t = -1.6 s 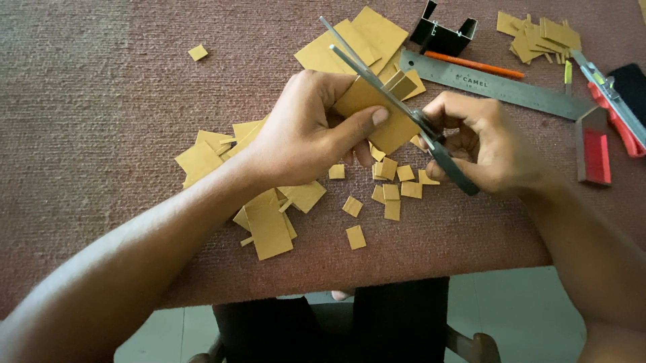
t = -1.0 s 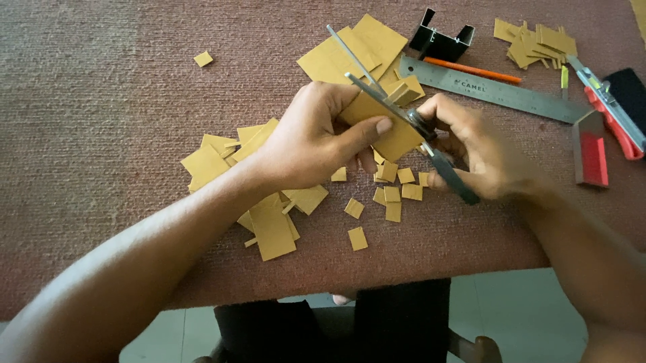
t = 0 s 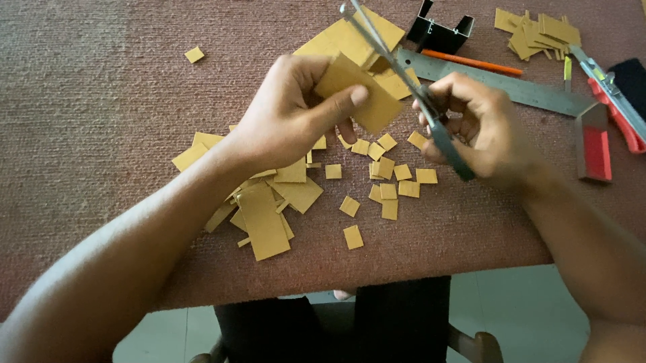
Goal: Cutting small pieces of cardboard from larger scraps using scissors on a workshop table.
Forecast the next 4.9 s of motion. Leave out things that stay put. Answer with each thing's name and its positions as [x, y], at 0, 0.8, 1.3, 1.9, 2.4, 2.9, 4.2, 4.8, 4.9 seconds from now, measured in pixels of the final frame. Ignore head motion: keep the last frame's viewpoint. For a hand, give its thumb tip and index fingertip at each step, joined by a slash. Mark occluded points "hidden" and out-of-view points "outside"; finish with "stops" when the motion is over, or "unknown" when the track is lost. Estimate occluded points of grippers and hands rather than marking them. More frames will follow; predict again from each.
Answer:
black-handled scissors: [419, 97] [490, 116] [510, 71] [556, 111] [554, 220] [549, 264] [405, 301] [386, 309] [386, 308]
small tabbed cardboard piece: [358, 94] [405, 172] [262, 142] hidden hidden [239, 185] stops
pile of tabbed cardboard pieces: [252, 187] [252, 187] [252, 187] [252, 187] [242, 204] [234, 245] stops
large pencil-marked cardboard sheet: [331, 43] [331, 43] [331, 43] [331, 43] [331, 43] [310, 100] [407, 282] [361, 280] [361, 275]
tiny cardboard square: hidden [427, 157] [396, 154] hidden hidden hidden hidden hidden hidden
left hand: [370, 97]/[367, 105] [406, 163]/[382, 191] [298, 139]/[245, 143] [295, 235]/[337, 128] [276, 240]/[275, 175] [309, 126]/[279, 87] [383, 285]/[377, 295] [350, 301]/[349, 302] [352, 297]/[350, 300]
right hand: [420, 150]/[418, 109] [427, 161]/[436, 136] [459, 125]/[460, 95] [506, 130]/[544, 103] [505, 219]/[541, 224] [495, 265]/[518, 278] outside/[397, 312] outside/[378, 320] outside/[378, 321]

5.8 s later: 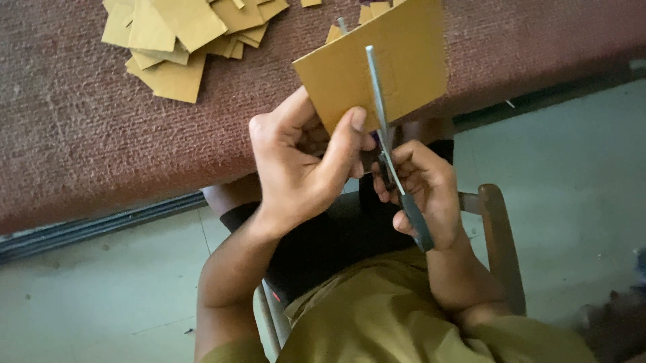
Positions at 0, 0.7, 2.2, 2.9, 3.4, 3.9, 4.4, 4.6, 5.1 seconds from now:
black-handled scissors: [387, 149] [387, 147] [385, 146] [381, 145] [374, 153] [389, 178] [400, 174] [399, 168] [389, 147]
large pencil-marked cardboard sheet: [373, 67] [375, 68] [377, 83] [379, 91] [358, 82] [339, 65] [315, 86] [333, 108] [338, 110]
left hand: [358, 108]/[353, 126] [360, 106]/[354, 125] [349, 104]/[324, 145] [358, 107]/[361, 142] [327, 88]/[322, 76] [308, 93]/[318, 78] [334, 105]/[318, 69] [356, 117]/[353, 117] [353, 119]/[350, 127]
right hand: [398, 223]/[380, 174] [401, 216]/[379, 170] [390, 214]/[382, 178] [376, 213]/[369, 170] [385, 221]/[369, 171] [407, 236]/[384, 189] [419, 244]/[392, 185] [417, 238]/[391, 184] [407, 219]/[380, 167]

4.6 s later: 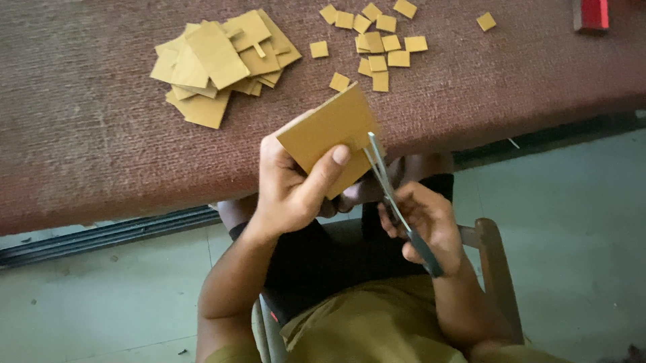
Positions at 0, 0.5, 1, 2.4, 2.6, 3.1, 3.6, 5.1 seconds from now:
black-handled scissors: [390, 195] [379, 175] [376, 171] [373, 179] [370, 175] [369, 173] [367, 172] [350, 182]
large pencil-marked cardboard sheet: [331, 139] [334, 141] [337, 141] [332, 140] [335, 144] [337, 143] [336, 142] [305, 139]
left hand: [347, 148]/[344, 147] [346, 149]/[343, 156] [343, 148]/[340, 156] [328, 137]/[327, 166] [333, 139]/[331, 166] [335, 140]/[331, 163] [337, 139]/[333, 163] [296, 123]/[296, 100]
right hand: [401, 258]/[383, 209] [390, 238]/[372, 192] [383, 230]/[369, 190] [382, 242]/[371, 198] [380, 240]/[370, 198] [374, 237]/[367, 197] [366, 228]/[369, 203] [379, 233]/[353, 203]

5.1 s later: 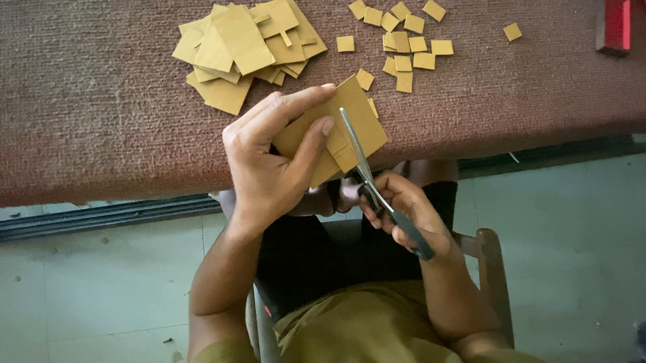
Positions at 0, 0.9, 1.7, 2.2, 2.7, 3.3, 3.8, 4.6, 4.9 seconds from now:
black-handled scissors: [367, 179] [366, 177] [360, 166] [358, 166] [357, 166] [363, 187] [360, 187] [393, 189] [394, 190]
large pencil-marked cardboard sheet: [333, 131] [330, 131] [327, 109] [326, 110] [326, 112] [295, 86] [261, 72] [282, 117] [313, 125]
left hand: [326, 114]/[329, 91] [327, 114]/[330, 92] [328, 127]/[299, 159] [328, 128]/[300, 160] [323, 132]/[315, 152] [298, 109]/[297, 143] [277, 98]/[289, 123] [272, 108]/[264, 97] [310, 127]/[313, 97]
right hand: [395, 233]/[366, 201] [388, 229]/[367, 204] [368, 218]/[360, 194] [367, 218]/[359, 195] [355, 220]/[354, 192] [366, 236]/[360, 202] [360, 221]/[365, 212] [398, 245]/[394, 198] [399, 221]/[402, 210]

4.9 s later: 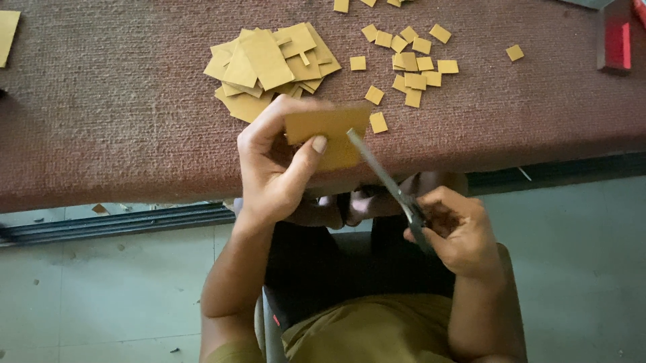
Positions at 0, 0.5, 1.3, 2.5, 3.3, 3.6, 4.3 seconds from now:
black-handled scissors: [402, 199] [402, 201] [365, 193] hidden [360, 173] stops
large pencil-marked cardboard sheet: [327, 135] [332, 143] [343, 127] [305, 101] [333, 108] stops
left hand: [324, 136]/[328, 110] [320, 133]/[320, 132] [322, 133]/[321, 127] [283, 118]/[281, 110] [320, 124]/[317, 129] [326, 127]/[320, 129] [326, 128]/[323, 134]
right hand: [406, 229]/[409, 218] [401, 233]/[407, 217] [365, 243]/[365, 213] [639, 307]/[645, 324] [372, 228]/[361, 197] [369, 225]/[361, 200] [368, 220]/[360, 197]

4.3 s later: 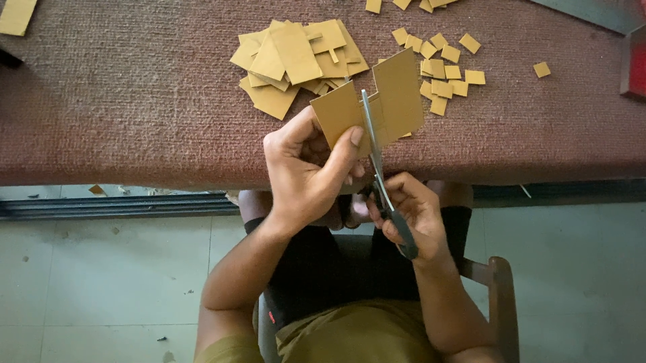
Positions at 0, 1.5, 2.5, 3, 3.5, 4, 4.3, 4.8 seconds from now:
black-handled scissors: [378, 171] [392, 186] [403, 190] [387, 171] [372, 151] [426, 160] [469, 166] [487, 175]
large pencil-marked cardboard sheet: [369, 111] [396, 140] [412, 150] [388, 136] [342, 123] [303, 82] [307, 86] [313, 91]
stepped cardboard offcut: hidden hidden hidden hidden [413, 107] [413, 107] [413, 107] [449, 99]
left hand: [358, 126]/[353, 132] [365, 141]/[370, 155] [385, 156]/[386, 165] [365, 140]/[367, 151] [342, 121]/[347, 133] [324, 85]/[223, 25] [376, 137]/[397, 89] [405, 115]/[459, 58]
right hand: [386, 223]/[378, 199] [387, 235]/[380, 205] [393, 236]/[386, 201] [381, 218]/[378, 194] [374, 212]/[376, 187] [433, 215]/[415, 189] [466, 223]/[443, 196] [473, 231]/[460, 204]

